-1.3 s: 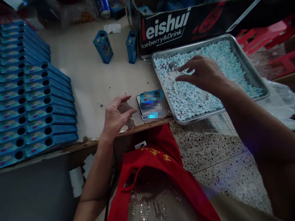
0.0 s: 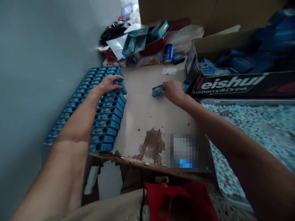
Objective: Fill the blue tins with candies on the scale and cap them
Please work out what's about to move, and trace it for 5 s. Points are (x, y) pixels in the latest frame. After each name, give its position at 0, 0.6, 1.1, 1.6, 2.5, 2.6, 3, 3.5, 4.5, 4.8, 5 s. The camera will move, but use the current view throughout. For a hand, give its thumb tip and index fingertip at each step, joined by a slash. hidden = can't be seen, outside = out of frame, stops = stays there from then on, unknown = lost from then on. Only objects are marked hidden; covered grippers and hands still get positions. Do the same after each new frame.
blue candy tin: (158, 91) (197, 142) (197, 142) (197, 142) (197, 142) (197, 142) (197, 142) (197, 142) (197, 142) (202, 140) (181, 108)
handful of pale blue candies: hidden hidden hidden hidden (243, 146) (243, 147) (219, 141) hidden hidden hidden hidden
left hand: (123, 86)/(121, 80) (138, 92)/(127, 79) (149, 133)/(146, 120) (163, 140)/(165, 129) (174, 147)/(174, 132) (171, 146)/(171, 133) (166, 147)/(167, 134) (162, 147)/(164, 134) (166, 147)/(168, 133) (195, 145)/(198, 134) (176, 112)/(179, 103)
right hand: (163, 91)/(162, 91) (209, 140)/(212, 134) (228, 155)/(228, 135) unknown

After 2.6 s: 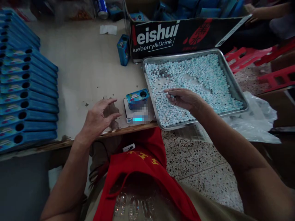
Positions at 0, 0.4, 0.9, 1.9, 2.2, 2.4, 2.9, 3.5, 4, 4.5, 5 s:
blue candy tin: (138, 99) (138, 99) (138, 99) (138, 99) (141, 97) (118, 71) (18, 43) hidden hidden hidden hidden
blue candy tin: (123, 50) (123, 50) (123, 50) (123, 50) (123, 50) (123, 50) (118, 62) (130, 105) (134, 104) stops
handful of pale blue candies: (171, 96) (148, 90) hidden hidden hidden hidden hidden hidden hidden hidden hidden
left hand: (121, 113)/(118, 101) (117, 116)/(115, 103) (113, 117)/(113, 104) (117, 116)/(115, 103) (140, 105)/(141, 95) (117, 78)/(118, 67) (25, 36)/(29, 33) (92, 47)/(80, 50) (129, 66)/(134, 71) (115, 63)/(116, 62) (146, 107)/(153, 109)
right hand: (165, 90)/(164, 94) (139, 89)/(145, 94) (146, 89)/(154, 90) (138, 92)/(139, 93) (159, 85)/(158, 84) (143, 71)/(139, 65) (124, 61)/(127, 63) (137, 108)/(137, 107) (160, 85)/(161, 90) unknown

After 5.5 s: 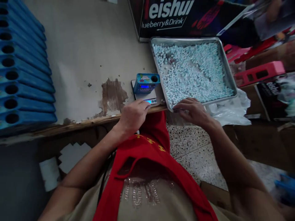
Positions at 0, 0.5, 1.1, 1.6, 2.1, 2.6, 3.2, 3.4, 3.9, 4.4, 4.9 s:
blue candy tin: (147, 83) (147, 83) (147, 83) (147, 83) (148, 83) (142, 82) (182, 67) (182, 70) (164, 68) (147, 83) (148, 84)
handful of pale blue candies: hidden hidden hidden hidden hidden hidden (208, 60) (213, 55) (192, 73) (183, 83) (185, 84)
left hand: (147, 106)/(149, 106) (165, 103)/(165, 106) (161, 109)/(160, 113) (180, 117)/(179, 117) (152, 75)/(157, 78) (147, 92)/(134, 69) (178, 76)/(184, 61) (179, 79)/(183, 66) (164, 78)/(162, 63) (148, 90)/(133, 69) (129, 83)/(115, 72)
right hand: (179, 111)/(174, 110) (184, 109)/(181, 110) (178, 108)/(176, 113) (182, 111)/(175, 114) (173, 95)/(174, 81) (161, 96)/(158, 85) (225, 31)/(210, 50) (243, 14)/(212, 37) (195, 56)/(195, 67) (179, 75)/(182, 76) (180, 76)/(182, 79)

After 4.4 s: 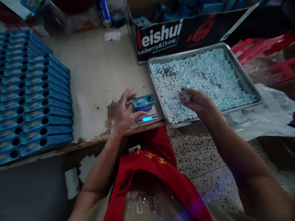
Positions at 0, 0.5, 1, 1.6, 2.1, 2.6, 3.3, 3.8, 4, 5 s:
blue candy tin: (144, 103) (144, 104) (144, 104) (144, 104) (156, 86) (156, 89) (143, 103) (145, 104) (145, 104) (127, 76)
handful of pale blue candies: (185, 96) (185, 97) (179, 98) (175, 94) hidden hidden hidden hidden hidden hidden
left hand: (146, 109)/(131, 91) (125, 107)/(114, 99) (129, 107)/(118, 97) (141, 111)/(131, 99) (155, 92)/(165, 89) (148, 91)/(160, 85) (148, 107)/(138, 97) (123, 107)/(112, 101) (118, 107)/(109, 104) (125, 81)/(128, 71)
right hand: (179, 88)/(183, 89) (179, 91)/(182, 93) (171, 94)/(172, 93) (167, 90)/(168, 90) (174, 79)/(166, 86) (168, 79)/(164, 87) (170, 94)/(169, 91) (177, 96)/(176, 93) (176, 96)/(175, 94) (173, 103)/(173, 100)

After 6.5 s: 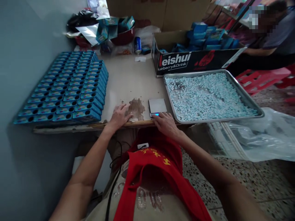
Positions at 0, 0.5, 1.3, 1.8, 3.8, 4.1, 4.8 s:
small digital scale: (158, 107) (155, 108) (140, 71) (142, 60) stops
left hand: (131, 114)/(130, 106) (131, 115)/(130, 107) (125, 118)/(126, 110) (124, 118)/(127, 115) (167, 68)/(163, 64) (168, 69)/(166, 64) (126, 41)/(122, 38)
right hand: (155, 120)/(152, 117) (154, 118)/(150, 106) (141, 75)/(133, 65) (124, 71)/(123, 70) (177, 58)/(181, 67) (177, 63)/(183, 69) (179, 52)/(181, 68)

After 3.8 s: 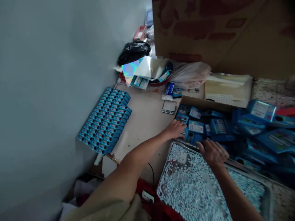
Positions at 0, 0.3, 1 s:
left hand: (185, 138)/(185, 128) (185, 138)/(188, 130) (156, 96)/(153, 91)

